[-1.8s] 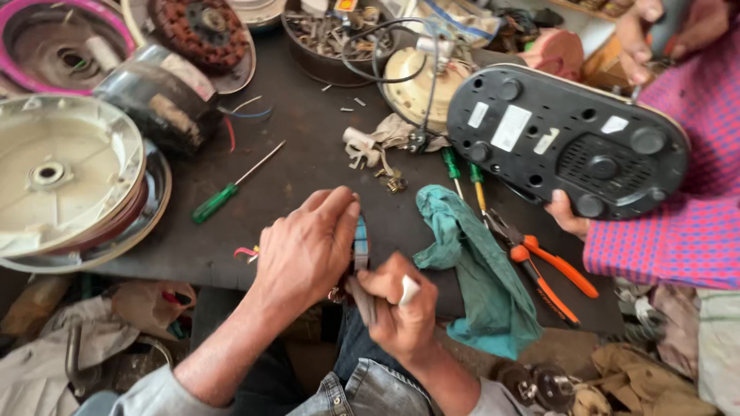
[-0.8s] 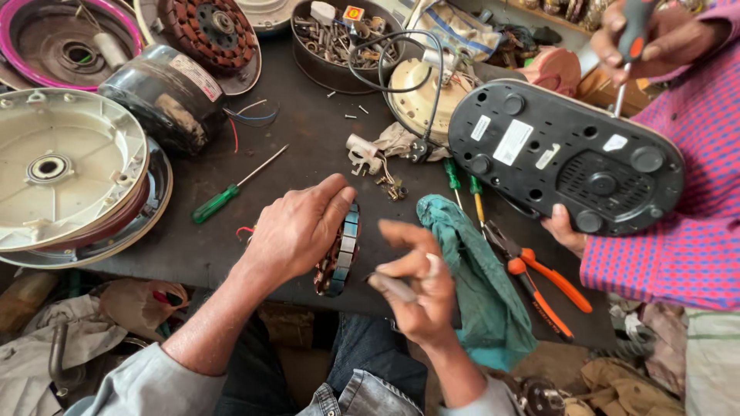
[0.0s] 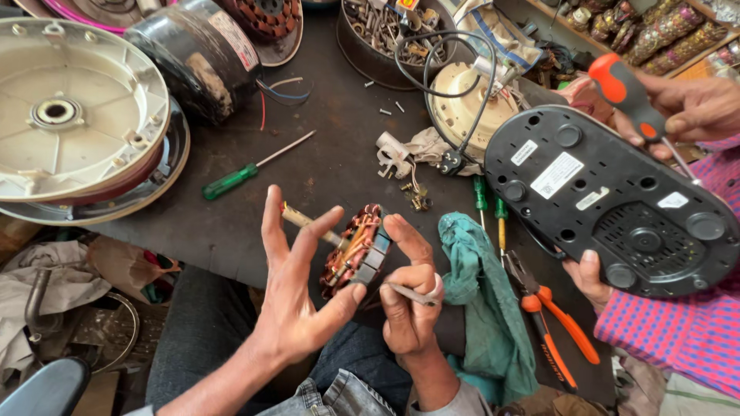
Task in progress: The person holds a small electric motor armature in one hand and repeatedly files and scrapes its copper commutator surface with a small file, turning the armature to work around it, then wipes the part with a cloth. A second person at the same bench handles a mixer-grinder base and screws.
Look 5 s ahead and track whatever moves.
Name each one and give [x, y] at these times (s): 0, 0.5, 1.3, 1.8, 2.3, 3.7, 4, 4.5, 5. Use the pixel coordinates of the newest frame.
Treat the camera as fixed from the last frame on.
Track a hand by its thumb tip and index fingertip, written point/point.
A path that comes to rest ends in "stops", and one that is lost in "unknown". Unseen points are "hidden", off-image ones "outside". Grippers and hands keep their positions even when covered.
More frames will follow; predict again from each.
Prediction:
small motor armature with copper windings and shaft: [356, 254] [351, 246] [363, 269] [363, 274] [364, 276] [373, 274] [372, 274] [372, 272] [376, 269]
small flat grey file: [413, 295] [394, 304] [388, 273] [389, 272] [384, 275] [351, 312] [353, 302] [393, 278] [408, 246]
left hand: [359, 292]/[331, 214] [350, 251]/[343, 229] [382, 285]/[379, 246] [378, 292]/[375, 258] [378, 296]/[374, 264] [377, 301]/[381, 261] [377, 304]/[384, 262] [383, 297]/[386, 257] [388, 285]/[385, 248]
right hand: [386, 283]/[391, 281] [370, 289]/[375, 289] [389, 266]/[405, 271] [387, 284]/[395, 291] [392, 283]/[398, 300] [382, 284]/[384, 293] [393, 293]/[400, 309] [391, 289]/[389, 282] [411, 254]/[424, 265]

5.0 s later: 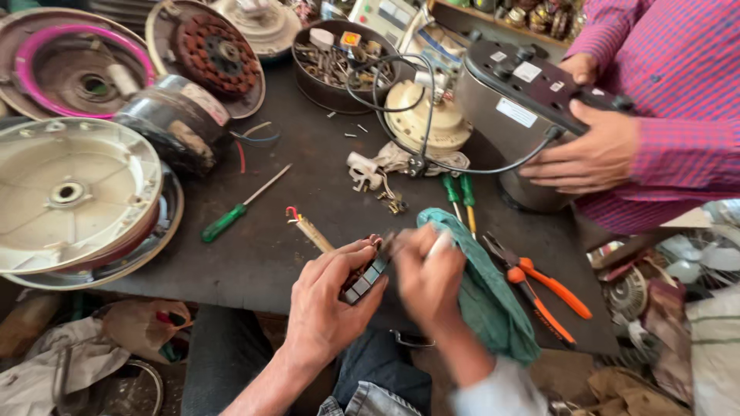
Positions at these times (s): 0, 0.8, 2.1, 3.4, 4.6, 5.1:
small motor armature with copper windings and shaft: [363, 272] [321, 230] [335, 243] [355, 270] [361, 279] [360, 275]
small flat grey file: [390, 247] outside [440, 276] [343, 322] [379, 273] [354, 301]
left hand: [377, 284]/[366, 251] [332, 221]/[326, 194] [344, 241]/[332, 213] [360, 301]/[360, 261] [370, 292]/[361, 263] [377, 288]/[367, 258]
right hand: [394, 253]/[408, 261] outside [429, 271]/[434, 263] [384, 317]/[370, 309] [385, 297]/[373, 279] [399, 278]/[386, 266]

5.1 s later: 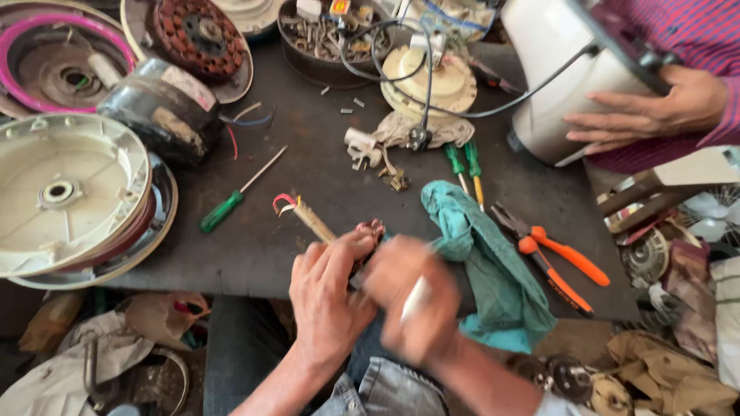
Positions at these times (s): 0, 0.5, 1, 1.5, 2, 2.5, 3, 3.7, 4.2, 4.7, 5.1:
small flat grey file: [358, 281] [348, 304] [370, 279] [369, 272] [342, 311] [370, 273] [361, 280] [340, 309] [371, 256] [381, 248] [384, 252]
left hand: [382, 266]/[369, 236] [375, 270]/[364, 245] [379, 277]/[365, 243] [373, 267]/[361, 238] [372, 265]/[364, 241] [369, 269]/[358, 238] [366, 256]/[355, 230] [363, 270]/[359, 233] [372, 261]/[361, 229] [372, 256]/[361, 228] [373, 254]/[360, 225]
right hand: [403, 255]/[389, 244] [385, 287]/[364, 278] [385, 287]/[369, 282] [389, 267]/[369, 257] [391, 265]/[375, 254] [385, 287]/[367, 285] [397, 254]/[381, 241] [388, 265]/[369, 260] [388, 277]/[365, 268] [393, 266]/[373, 248] [395, 262]/[375, 248]

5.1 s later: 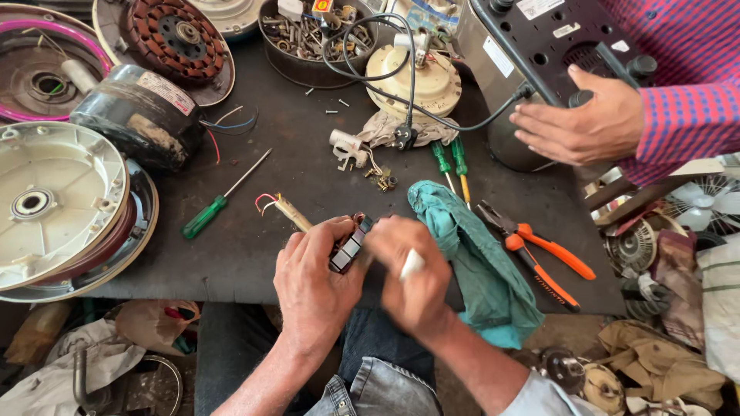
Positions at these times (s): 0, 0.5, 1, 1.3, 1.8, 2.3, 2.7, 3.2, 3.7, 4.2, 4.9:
small motor armature with copper windings and shaft: [348, 245] [345, 244] [347, 246] [347, 247] [347, 246] [343, 250] [333, 245] [342, 248] [347, 249] [343, 247] [330, 254]
small flat grey file: [369, 254] [335, 289] [346, 284] [368, 248] [342, 290] [356, 253] [337, 279] [361, 241] [357, 263] [339, 300] [388, 285]
left hand: [360, 256]/[346, 227] [345, 263]/[345, 227] [355, 263]/[351, 229] [360, 261]/[346, 230] [351, 261]/[348, 230] [359, 260]/[351, 228] [342, 259]/[336, 224] [355, 260]/[349, 224] [361, 257]/[351, 231] [352, 258]/[352, 227] [358, 257]/[333, 235]
right hand: [381, 264]/[359, 250] [378, 274]/[359, 265] [373, 266]/[352, 252] [381, 256]/[358, 242] [379, 277]/[359, 266] [387, 245]/[370, 231] [367, 276]/[347, 260] [383, 249]/[367, 235] [383, 263]/[366, 242] [384, 263]/[367, 255] unknown

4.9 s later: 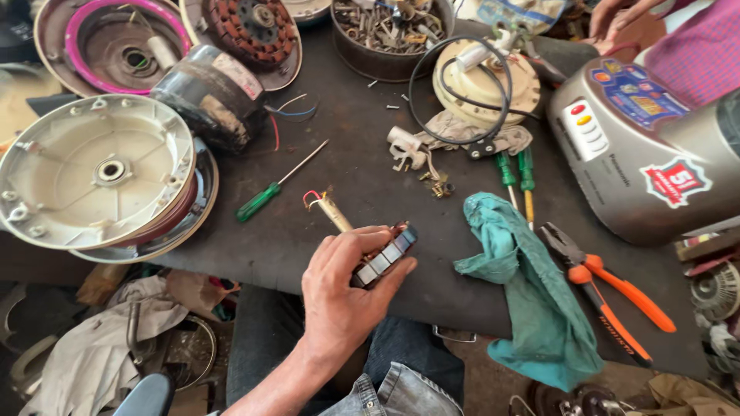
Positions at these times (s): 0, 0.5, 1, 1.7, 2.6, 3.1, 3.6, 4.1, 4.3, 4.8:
small motor armature with copper windings and shaft: [379, 257] [386, 254] [368, 249] [390, 264] [404, 275] [406, 270] [404, 274] [411, 278] [409, 276] [412, 270]
small flat grey file: [435, 298] [465, 293] [466, 288] [485, 276] [424, 291] [391, 340] [418, 288] [442, 273] [440, 275] [418, 306]
left hand: [408, 264]/[385, 237] [411, 262]/[391, 235] [398, 253]/[377, 229] [416, 271]/[391, 245] [414, 289]/[407, 252] [414, 288]/[413, 247] [415, 291]/[415, 249] [416, 294]/[422, 241] [417, 295]/[424, 242] [419, 287]/[421, 237]

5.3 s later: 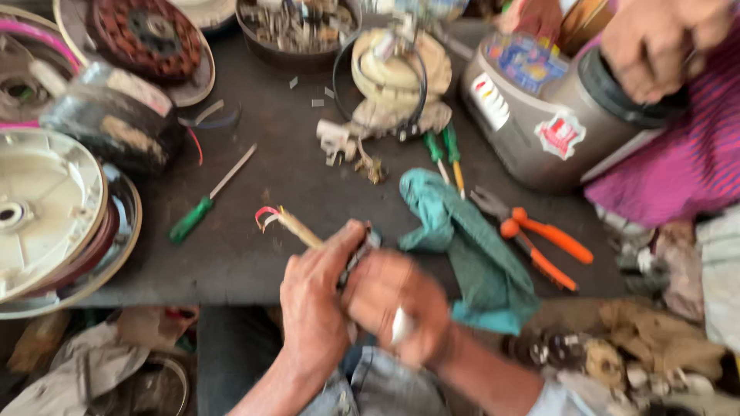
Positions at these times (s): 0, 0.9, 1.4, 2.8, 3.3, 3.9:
small flat grey file: [351, 324] [362, 312] [383, 264] [352, 319] [382, 262] [362, 309]
left hand: [357, 280]/[358, 227] [358, 275]/[356, 228] [359, 271]/[356, 224] [367, 277]/[363, 226] [376, 273]/[369, 231] [376, 273]/[374, 224]
right hand: [396, 264]/[379, 246] [397, 299]/[366, 289] [383, 274]/[366, 262] [380, 271]/[361, 261] [397, 273]/[381, 263] [394, 267]/[373, 256]

